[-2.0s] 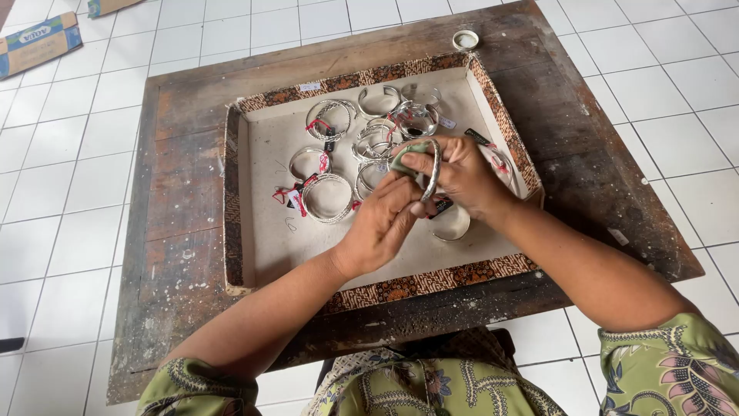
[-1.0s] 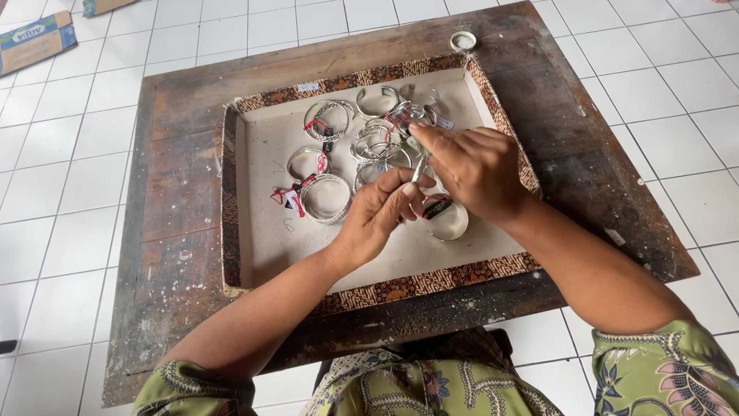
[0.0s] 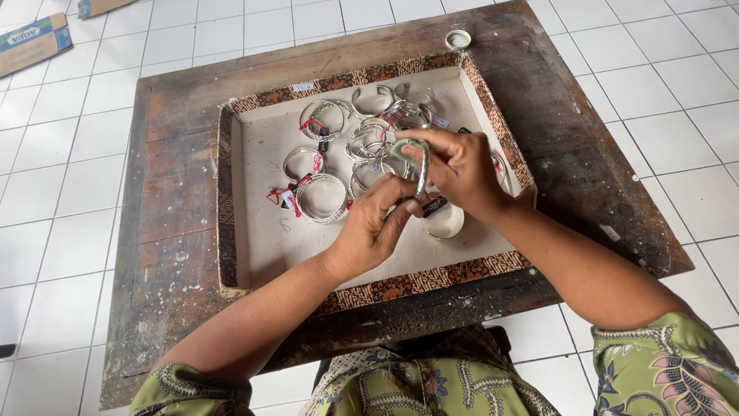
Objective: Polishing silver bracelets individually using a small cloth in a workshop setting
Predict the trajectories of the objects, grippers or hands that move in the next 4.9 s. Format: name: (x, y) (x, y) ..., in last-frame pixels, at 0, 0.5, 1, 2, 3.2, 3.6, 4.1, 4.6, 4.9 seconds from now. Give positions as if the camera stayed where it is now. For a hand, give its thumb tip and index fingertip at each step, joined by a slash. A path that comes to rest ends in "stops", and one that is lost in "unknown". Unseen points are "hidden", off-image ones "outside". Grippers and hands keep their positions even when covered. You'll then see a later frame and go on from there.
small green polishing cloth: (405, 148) (418, 142) (413, 147) (437, 123) (413, 154) (410, 153) (405, 174) (405, 169) (417, 146)
narrow textured silver bangle: (417, 170) (413, 166) (409, 171) (388, 150) (410, 175) (414, 171) (423, 187) (412, 177) (414, 164)
left hand: (418, 200)/(424, 203) (409, 189)/(425, 187) (400, 193)/(414, 194) (371, 166)/(389, 166) (408, 196)/(416, 205) (417, 196)/(421, 209) (431, 213)/(429, 219) (413, 201)/(419, 212) (401, 187)/(408, 183)
right hand: (408, 148)/(398, 138) (427, 145)/(411, 122) (419, 149)/(406, 132) (430, 119)/(432, 110) (415, 150)/(431, 149) (419, 155)/(426, 153) (396, 169)/(411, 159) (401, 167)/(411, 157) (420, 143)/(427, 133)

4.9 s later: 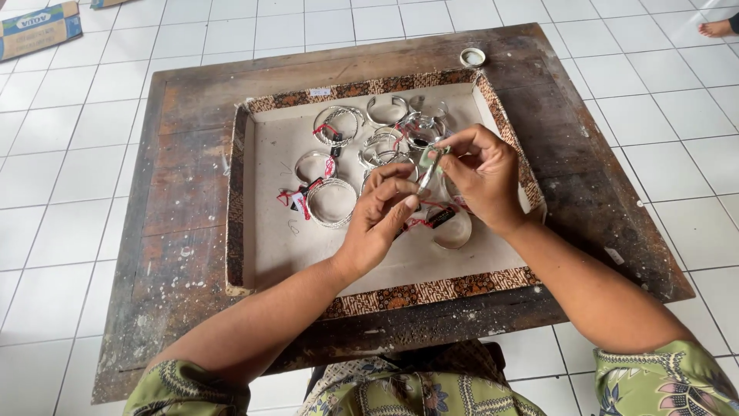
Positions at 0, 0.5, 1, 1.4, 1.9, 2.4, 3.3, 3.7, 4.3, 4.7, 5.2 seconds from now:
small green polishing cloth: (431, 158) (435, 148) (408, 185) (416, 174) (435, 155) (428, 155) (406, 169) (419, 159) stops
narrow textured silver bangle: (427, 176) (415, 170) (403, 164) (405, 168) (397, 173) (416, 178) (418, 190) (432, 181) (419, 175) (424, 179) (429, 178)
left hand: (414, 197)/(420, 194) (416, 196)/(421, 193) (414, 189)/(415, 187) (422, 202)/(409, 195) (395, 171)/(379, 133) (410, 185)/(423, 199) (415, 195)/(424, 211) (430, 212)/(432, 221) (413, 188)/(428, 198) (418, 200)/(424, 209) (430, 196)/(433, 202)
right hand: (434, 156)/(441, 146) (437, 145)/(442, 130) (412, 191)/(419, 176) (419, 184)/(427, 170) (429, 164)/(436, 147) (435, 152)/(430, 141) (429, 171)/(412, 161) (423, 166)/(426, 151) (431, 163)/(421, 148) (428, 155)/(419, 145) (433, 159)/(423, 153)

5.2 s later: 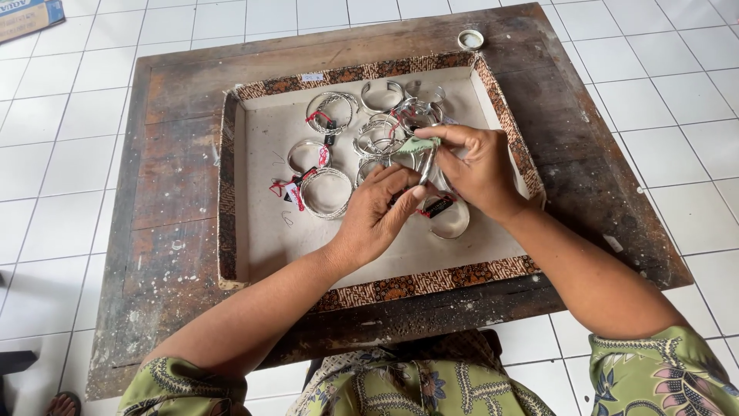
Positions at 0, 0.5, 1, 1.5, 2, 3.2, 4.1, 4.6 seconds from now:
small green polishing cloth: (416, 147) (401, 149) (407, 162) (420, 152) (405, 178) (460, 105) (462, 112) (446, 180)
narrow textured silver bangle: (426, 169) (412, 175) (437, 170) (395, 161) (389, 156) (412, 190) (408, 193) (410, 199)
wide slotted silver cuff bracelet: (418, 114) (418, 114) (418, 114) (418, 114) (418, 114) (421, 116) (444, 90) (418, 172)
left hand: (427, 187)/(430, 193) (406, 178)/(416, 194) (424, 200)/(430, 202) (371, 149)/(388, 134) (376, 146)/(383, 126) (419, 206)/(428, 159) (425, 217)/(430, 156) (411, 183)/(402, 130)
right hand: (430, 149)/(419, 142) (420, 157)/(402, 152) (409, 161)/(405, 157) (417, 157)/(418, 139) (411, 180)/(406, 166) (470, 93)/(453, 89) (463, 120)/(459, 119) (444, 181)/(427, 176)

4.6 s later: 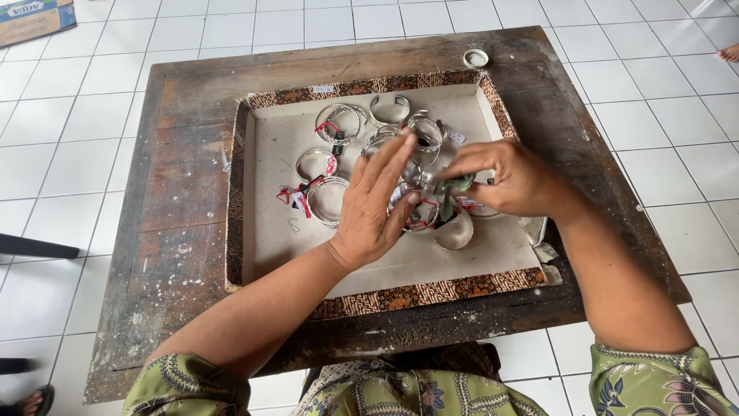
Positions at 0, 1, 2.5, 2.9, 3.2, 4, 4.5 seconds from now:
small green polishing cloth: (453, 191) (399, 151) (423, 165) (418, 169) (442, 153) (427, 161) (446, 138)
wide slotted silver cuff bracelet: (425, 183) (406, 175) (418, 186) (418, 188) (423, 182) (421, 185) (424, 177)
left hand: (419, 192)/(412, 141) (403, 175)/(411, 164) (419, 188)/(427, 190) (418, 189)/(426, 187) (421, 194)/(428, 190) (418, 193)/(424, 195) (424, 195)/(429, 195)
right hand: (450, 192)/(434, 187) (423, 172)/(400, 152) (406, 184)/(392, 143) (405, 179)/(387, 151) (430, 149)/(402, 140) (415, 181)/(399, 139) (435, 148)/(421, 112)

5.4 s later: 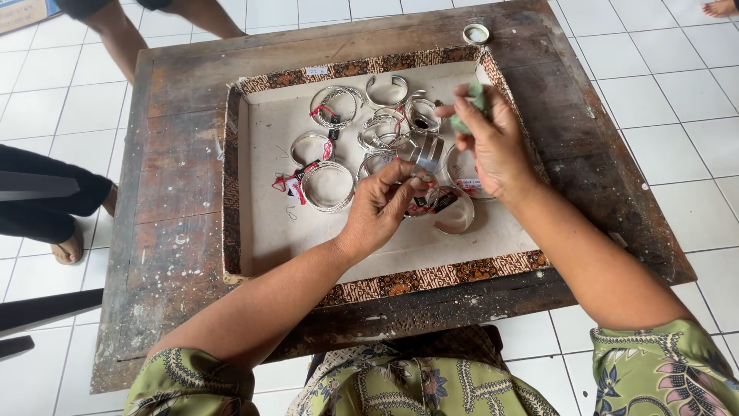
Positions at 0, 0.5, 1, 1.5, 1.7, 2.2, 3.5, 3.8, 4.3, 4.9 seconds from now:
small green polishing cloth: (470, 109) (421, 158) (424, 142) (419, 146) (429, 128) (429, 125) (431, 149) (433, 140) (457, 105) (432, 146)
wide slotted silver cuff bracelet: (425, 155) (419, 169) (420, 167) (425, 172) (424, 162) (422, 161) (403, 153) (402, 156) (389, 141) (390, 150)
left hand: (420, 178)/(426, 177) (418, 175)/(428, 170) (416, 174)/(425, 168) (414, 172)/(424, 166) (417, 176)/(425, 173) (417, 177)/(426, 174) (419, 177)/(397, 122) (422, 181)/(391, 122) (414, 169)/(377, 115) (417, 173)/(377, 129)
right hand: (462, 101)/(458, 93) (411, 160)/(404, 154) (423, 149)/(405, 123) (415, 154)/(401, 130) (432, 130)/(411, 128) (433, 128)/(409, 124) (425, 156)/(411, 132) (421, 142)/(411, 141) (446, 113)/(451, 108) (420, 152)/(431, 149)

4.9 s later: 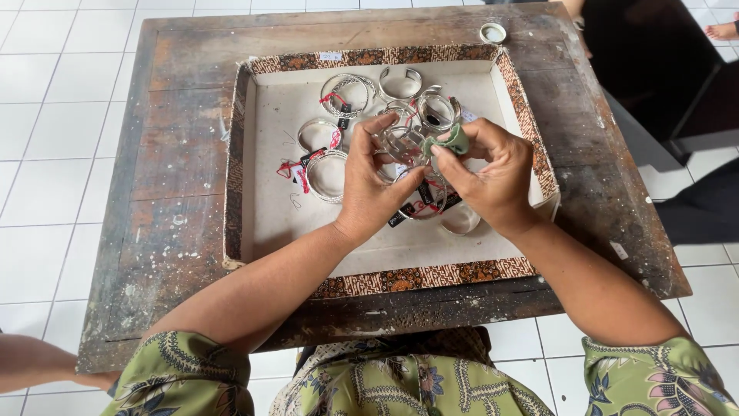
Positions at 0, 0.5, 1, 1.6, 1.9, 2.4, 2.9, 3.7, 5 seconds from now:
small green polishing cloth: (448, 141) (445, 140) (443, 128) (460, 121) (459, 110) (445, 133) (431, 145) (437, 137) (437, 144)
wide slotted silver cuff bracelet: (403, 142) (408, 147) (415, 153) (424, 147) (434, 146) (415, 127) (407, 130) (403, 135) (410, 146)
left hand: (428, 167)/(392, 119) (424, 170)/(398, 119) (422, 173)/(415, 114) (397, 149)/(411, 131) (418, 162)/(418, 149) (409, 153)/(410, 136) (421, 161)/(416, 151) (425, 166)/(406, 118) (430, 176)/(408, 118)
right hand: (435, 146)/(447, 143) (429, 157)/(436, 149) (433, 159)/(431, 149) (450, 146)/(447, 145) (455, 122)/(447, 123) (442, 142)/(444, 135) (420, 154)/(421, 145) (429, 144)/(424, 146) (430, 152)/(427, 149)

